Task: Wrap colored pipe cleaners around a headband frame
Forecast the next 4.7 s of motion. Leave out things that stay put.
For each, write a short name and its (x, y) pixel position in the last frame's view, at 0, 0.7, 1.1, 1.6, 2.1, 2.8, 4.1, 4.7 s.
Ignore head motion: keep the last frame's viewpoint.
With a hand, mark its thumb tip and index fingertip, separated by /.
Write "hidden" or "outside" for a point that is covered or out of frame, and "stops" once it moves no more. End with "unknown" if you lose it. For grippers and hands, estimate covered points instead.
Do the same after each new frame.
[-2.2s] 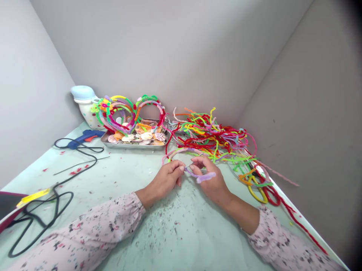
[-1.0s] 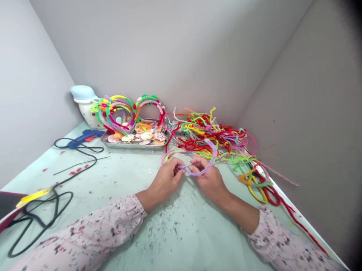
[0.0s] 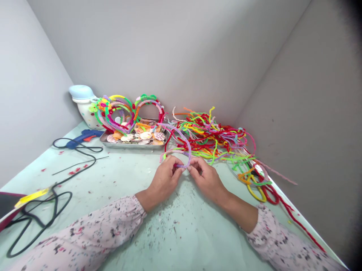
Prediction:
lavender pipe cleaner: (184, 139) (176, 145) (173, 148) (178, 145) (176, 150) (177, 151) (186, 156) (188, 155)
partly wrapped headband frame: (177, 152) (176, 151) (176, 151) (177, 151) (178, 150) (181, 152) stops
left hand: (182, 167)/(183, 167) (183, 169)/(182, 170) (183, 169)/(182, 171) (183, 167)/(182, 168) (181, 167)/(180, 171) (180, 166)/(179, 171) (185, 177)/(189, 174) (186, 172)/(188, 172)
right hand: (190, 167)/(189, 165) (190, 168)/(189, 166) (189, 170)/(188, 167) (190, 167)/(190, 165) (188, 169)/(189, 166) (192, 173)/(190, 162) (193, 174)/(189, 170) (193, 173)/(192, 175)

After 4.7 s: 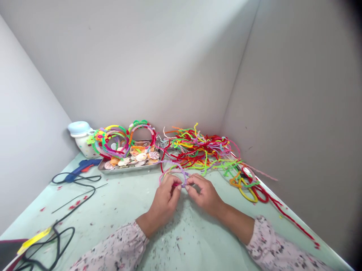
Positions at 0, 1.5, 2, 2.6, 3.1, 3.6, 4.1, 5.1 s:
lavender pipe cleaner: (180, 170) (172, 170) (172, 171) (170, 172) (168, 173) (168, 173) (170, 174) (170, 176)
right hand: (188, 187)/(187, 188) (186, 185)/(188, 181) (186, 184)/(185, 182) (185, 185)/(185, 183) (185, 185)/(185, 185) (185, 185)/(184, 184) (186, 186)/(184, 185) (188, 183)/(186, 188)

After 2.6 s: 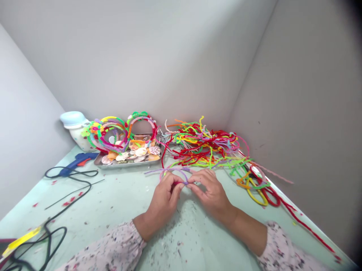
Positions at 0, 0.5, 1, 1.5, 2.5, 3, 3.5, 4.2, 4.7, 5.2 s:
lavender pipe cleaner: (171, 170) (169, 171) (169, 171) (171, 173) (171, 174) (185, 191) (187, 194) (188, 197) (189, 200) (186, 193)
right hand: (188, 185)/(188, 183) (188, 185)/(188, 185) (188, 186)/(187, 184) (189, 186)/(187, 186) (191, 184)/(189, 189) (191, 184)/(191, 191) (191, 183)/(191, 192) (191, 183)/(192, 192) (191, 183)/(193, 193) (191, 186)/(187, 183)

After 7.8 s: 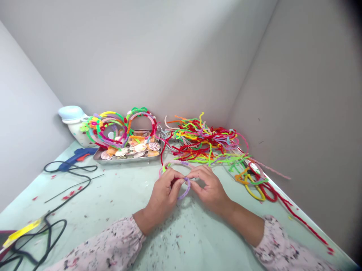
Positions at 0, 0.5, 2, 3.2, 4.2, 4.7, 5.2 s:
lavender pipe cleaner: (186, 193) (185, 198) (216, 179) (200, 149) (184, 149) (178, 146) (172, 147)
right hand: (188, 182)/(187, 179) (188, 182)/(187, 182) (191, 177)/(190, 183) (191, 178)/(194, 187) (188, 179)/(187, 177) stops

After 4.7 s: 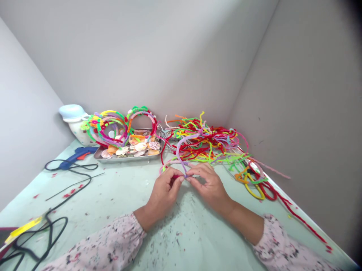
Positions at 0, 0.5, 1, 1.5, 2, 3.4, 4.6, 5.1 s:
lavender pipe cleaner: (179, 145) (173, 146) (171, 149) (170, 150) (170, 156) (172, 162) (185, 184) (187, 188)
right hand: (188, 178)/(186, 175) (189, 178)/(186, 176) (189, 179)/(187, 178) (187, 180)/(188, 178) (187, 181)/(188, 181) (190, 179)/(189, 184) (190, 178)/(190, 183) (190, 178)/(191, 186)

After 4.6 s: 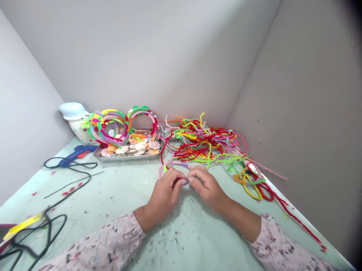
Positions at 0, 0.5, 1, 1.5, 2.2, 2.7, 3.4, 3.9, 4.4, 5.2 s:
lavender pipe cleaner: (184, 183) (186, 187) (187, 187) (187, 189) (183, 179) (182, 179) (181, 176) (183, 177) (185, 181) (183, 183)
left hand: (184, 180)/(186, 182) (185, 180)/(187, 183) (185, 181)/(187, 184) (185, 181)/(187, 184) (179, 174)/(182, 173) (180, 175)/(184, 175) (179, 172)/(180, 172) (182, 175)/(183, 176) (181, 175)/(183, 177) (179, 179)/(183, 172)
right hand: (190, 177)/(190, 183) (190, 178)/(191, 185) (190, 178)/(190, 184) (191, 178)/(190, 186) (195, 173)/(193, 166) (195, 172)/(195, 165) (190, 179)/(187, 175) (188, 181)/(183, 176) (191, 180)/(186, 179) (189, 181)/(187, 176)

